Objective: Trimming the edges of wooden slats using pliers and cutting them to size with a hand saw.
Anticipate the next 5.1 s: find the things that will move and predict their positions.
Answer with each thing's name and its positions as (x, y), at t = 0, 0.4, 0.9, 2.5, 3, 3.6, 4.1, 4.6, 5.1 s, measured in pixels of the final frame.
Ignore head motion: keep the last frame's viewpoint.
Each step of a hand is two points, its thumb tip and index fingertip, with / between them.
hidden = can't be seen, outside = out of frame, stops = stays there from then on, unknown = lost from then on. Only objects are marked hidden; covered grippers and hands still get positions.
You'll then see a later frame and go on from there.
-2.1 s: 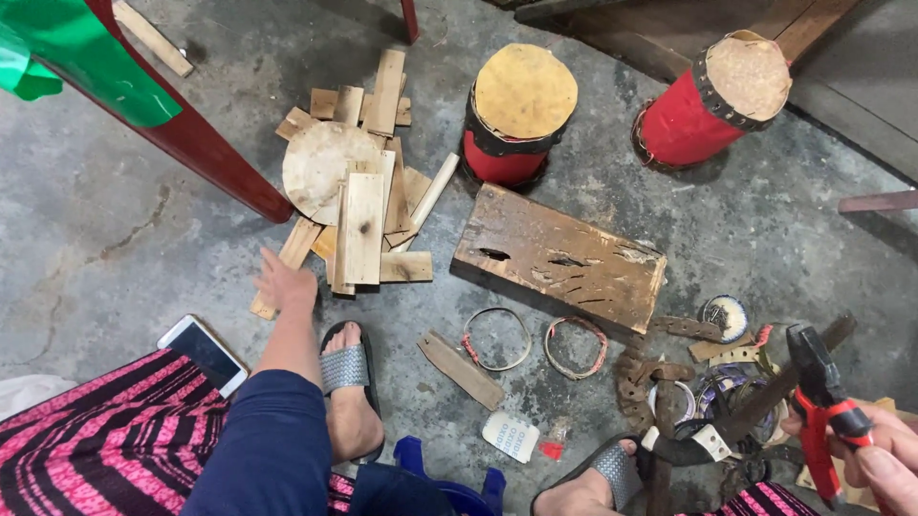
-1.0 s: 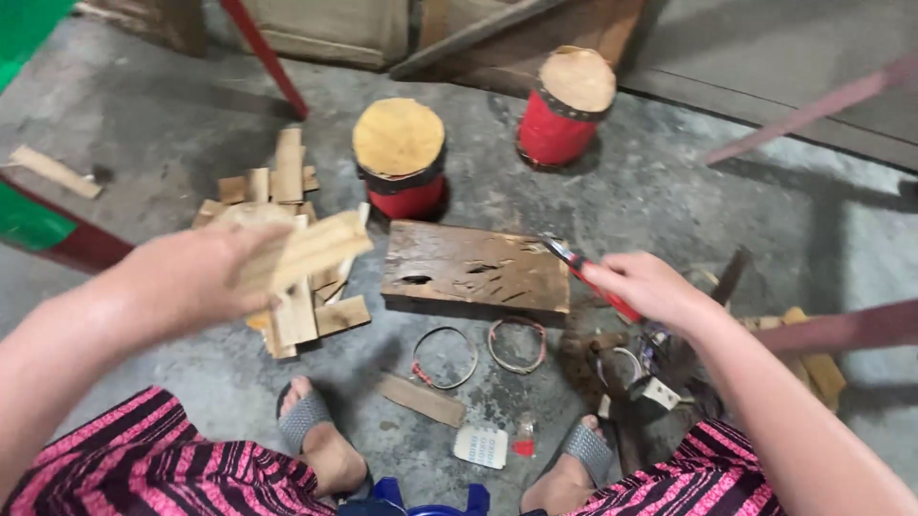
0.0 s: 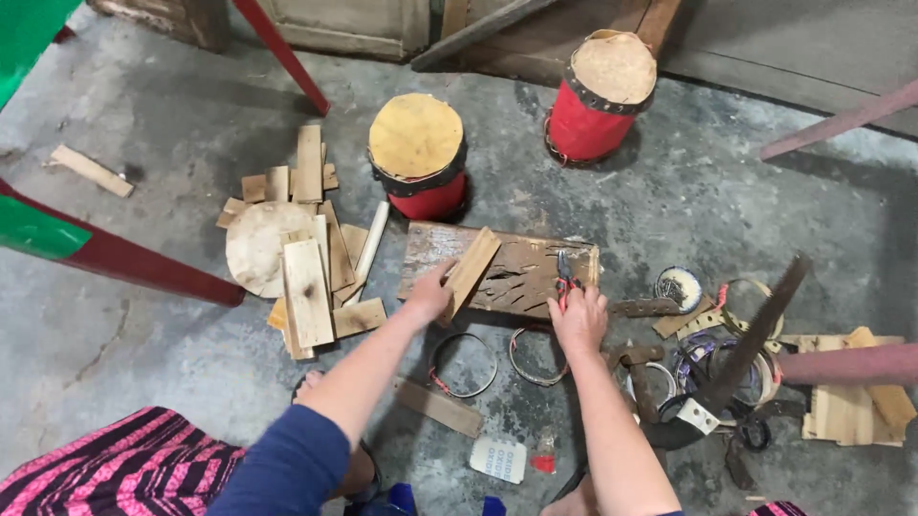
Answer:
pale wooden slat with a knot: (307, 291) (307, 291) (299, 279) outside hidden hidden hidden hidden hidden
bunch of pale wooden slats: hidden hidden hidden (307, 292) (307, 292) (307, 292) (307, 275) (328, 260) (359, 319)
left hand: (446, 290)/(453, 262) (303, 291)/(251, 287) (325, 320)/(281, 284) outside unknown

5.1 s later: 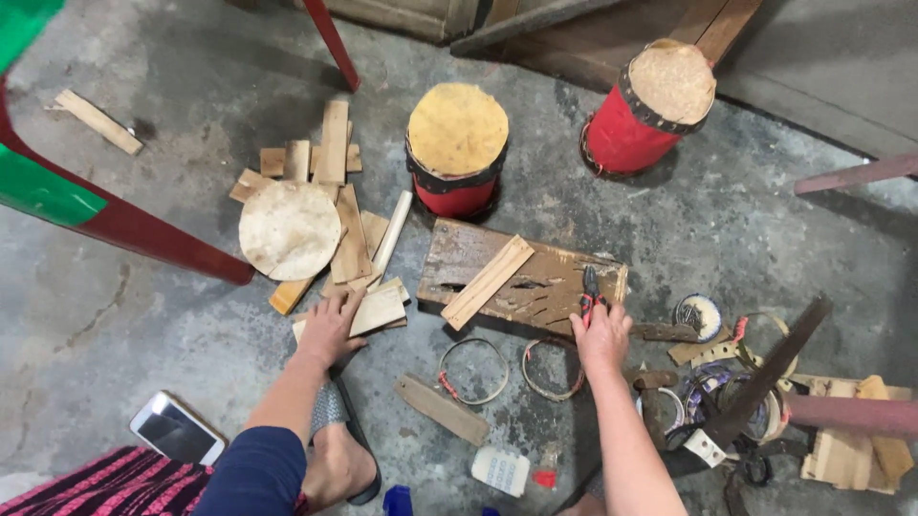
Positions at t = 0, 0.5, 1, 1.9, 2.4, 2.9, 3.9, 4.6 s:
bunch of pale wooden slats: (370, 310) (364, 213) (376, 267) (352, 244) hidden hidden hidden hidden
round hide drum skin: (290, 229) (290, 229) (290, 229) (290, 229) (290, 229) (290, 229) (290, 229) (587, 290)
left hand: (366, 340)/(363, 289) (346, 254)/(341, 197) (365, 291)/(352, 265) (356, 286)/(326, 261) unknown
right hand: (574, 317)/(594, 319) (572, 315)/(593, 313) (573, 319)/(594, 319) (570, 317)/(592, 317) (572, 310)/(595, 307) (574, 311)/(596, 309) (575, 323)/(594, 317) (710, 332)/(702, 313)

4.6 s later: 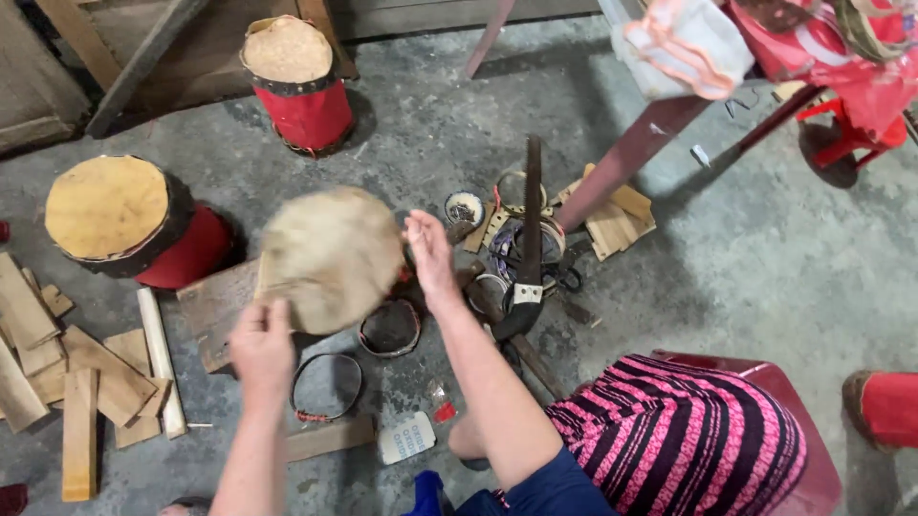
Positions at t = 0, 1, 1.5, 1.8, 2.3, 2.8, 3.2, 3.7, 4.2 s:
grained light wooden slat: (265, 313) (265, 313) (265, 313) (265, 313) (265, 313) (273, 317) (252, 303) (231, 321) (223, 322)
round hide drum skin: (331, 259) (479, 249) (573, 277) stops
left hand: (275, 297)/(278, 311) (293, 306)/(285, 293) (220, 335)/(210, 327) (226, 363)/(212, 358) (254, 362)/(239, 357) (274, 361)/(272, 356) (263, 353)/(263, 348) (239, 369)/(226, 366) (192, 412)/(180, 407)
right hand: (411, 225)/(412, 215) (518, 260)/(522, 255) (479, 281)/(475, 282) (374, 340)/(377, 331) (391, 368)/(389, 352) (397, 377)/(399, 367) (399, 375)/(402, 365) (406, 320)/(408, 319) (372, 296)/(381, 276)

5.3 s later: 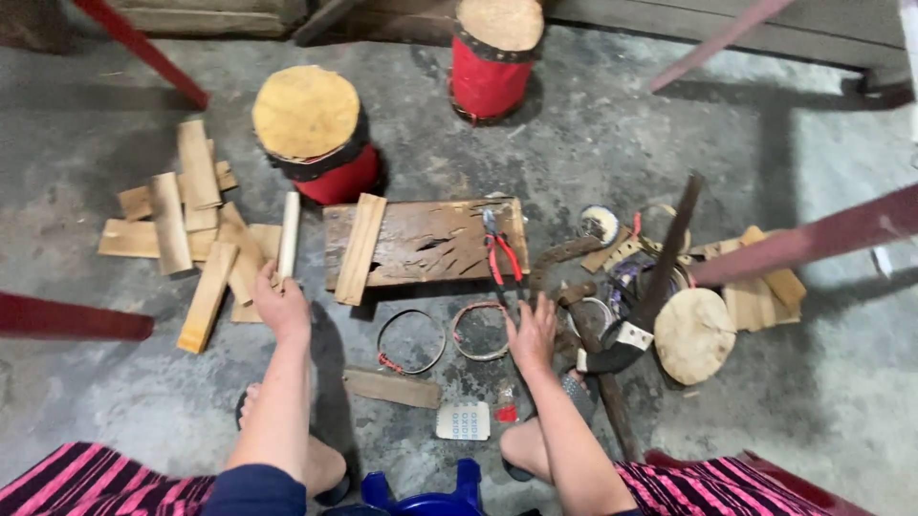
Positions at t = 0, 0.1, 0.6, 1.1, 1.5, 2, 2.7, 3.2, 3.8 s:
curved brown leather strip: (548, 261) (548, 261) (548, 261) (548, 261) (548, 261) (548, 261) (548, 261) (597, 303) (684, 282)
left hand: (289, 281)/(276, 262) (317, 279)/(309, 257) (473, 321)/(481, 306) (491, 321)/(498, 303) (465, 301)/(470, 280) (448, 296)/(453, 273) (425, 286)/(429, 265) stops
right hand: (505, 320)/(519, 303) (503, 326)/(515, 311) (557, 318)/(570, 304) (570, 332)/(589, 318) (579, 337)/(595, 334) (595, 346)/(611, 347) (556, 351)/(563, 344) (597, 306)/(599, 301) (674, 338)/(682, 339)

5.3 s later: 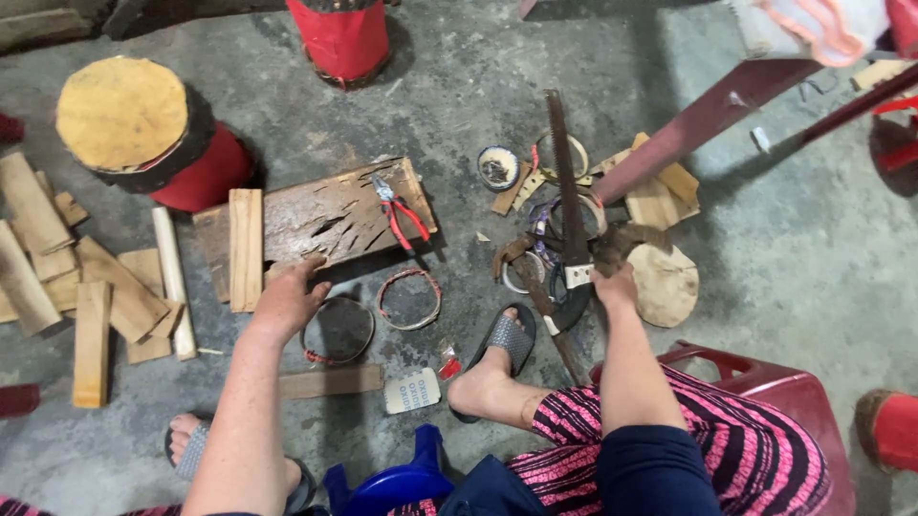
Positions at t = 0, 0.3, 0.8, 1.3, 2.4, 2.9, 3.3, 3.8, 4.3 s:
grained light wooden slat: (245, 249) (245, 249) (237, 250) (247, 252) (105, 327) (114, 325) (118, 330) stops
curved brown leather strip: (628, 241) (598, 270) stops
hand saw: (569, 212) (569, 211) (563, 197) (538, 191) (313, 221) (321, 227) (358, 238) (335, 224) (344, 222)
left hand: (327, 286)/(324, 260) (299, 283)/(295, 258) (236, 278)/(223, 263) (239, 300)/(229, 299) (143, 380)/(123, 371) (149, 364)/(118, 359) (158, 307)/(135, 301) (363, 359)/(354, 351) (357, 388)/(357, 366)
right hand: (588, 272)/(616, 267) (566, 281)/(585, 290) (565, 256)/(567, 258) (567, 256)/(572, 259) (426, 318)/(434, 318) (423, 319)/(436, 308) (415, 312)/(423, 289) (413, 325)/(410, 290) (412, 321)/(417, 289)

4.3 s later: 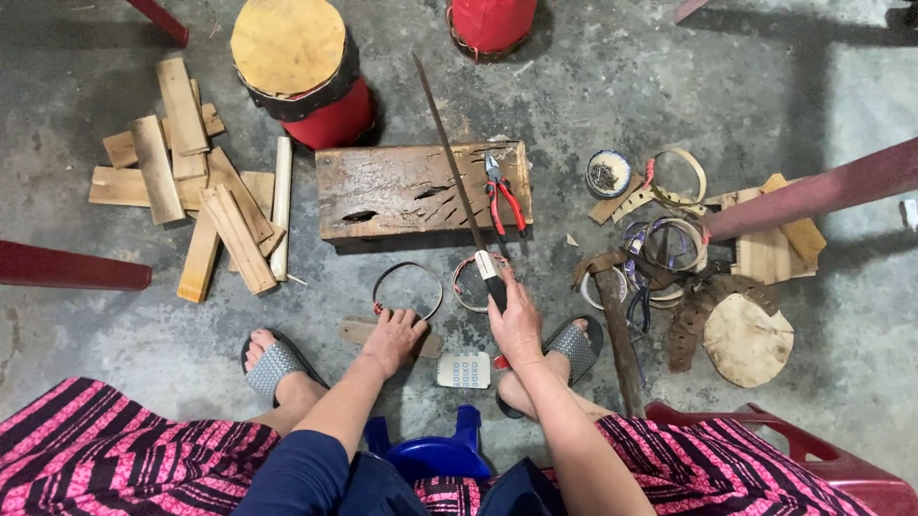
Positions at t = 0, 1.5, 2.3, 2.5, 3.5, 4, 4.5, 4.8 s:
red-handled pliers: (499, 192) (499, 192) (499, 192) (499, 192) (499, 192) (499, 192) (496, 196) (519, 245)
hand saw: (459, 186) (467, 183) (446, 199) stops
grey-brown tapered wooden slat: (390, 338) (420, 286) (397, 243) (401, 245) (459, 195) (340, 165) (338, 159) (320, 165)
left hand: (414, 347)/(419, 327) (431, 264)/(428, 251) (394, 206)/(399, 196) (403, 203)/(412, 192) (459, 223)/(455, 210) (370, 184)/(354, 169) (368, 173)/(362, 153) (325, 154)/(370, 141)
right hand: (489, 299)/(503, 269) (490, 294)/(501, 279) (474, 322)/(489, 278) (472, 323)/(489, 280) (482, 274)/(477, 257) (522, 254)/(534, 241) (489, 223)/(503, 219) (524, 248)/(523, 249)

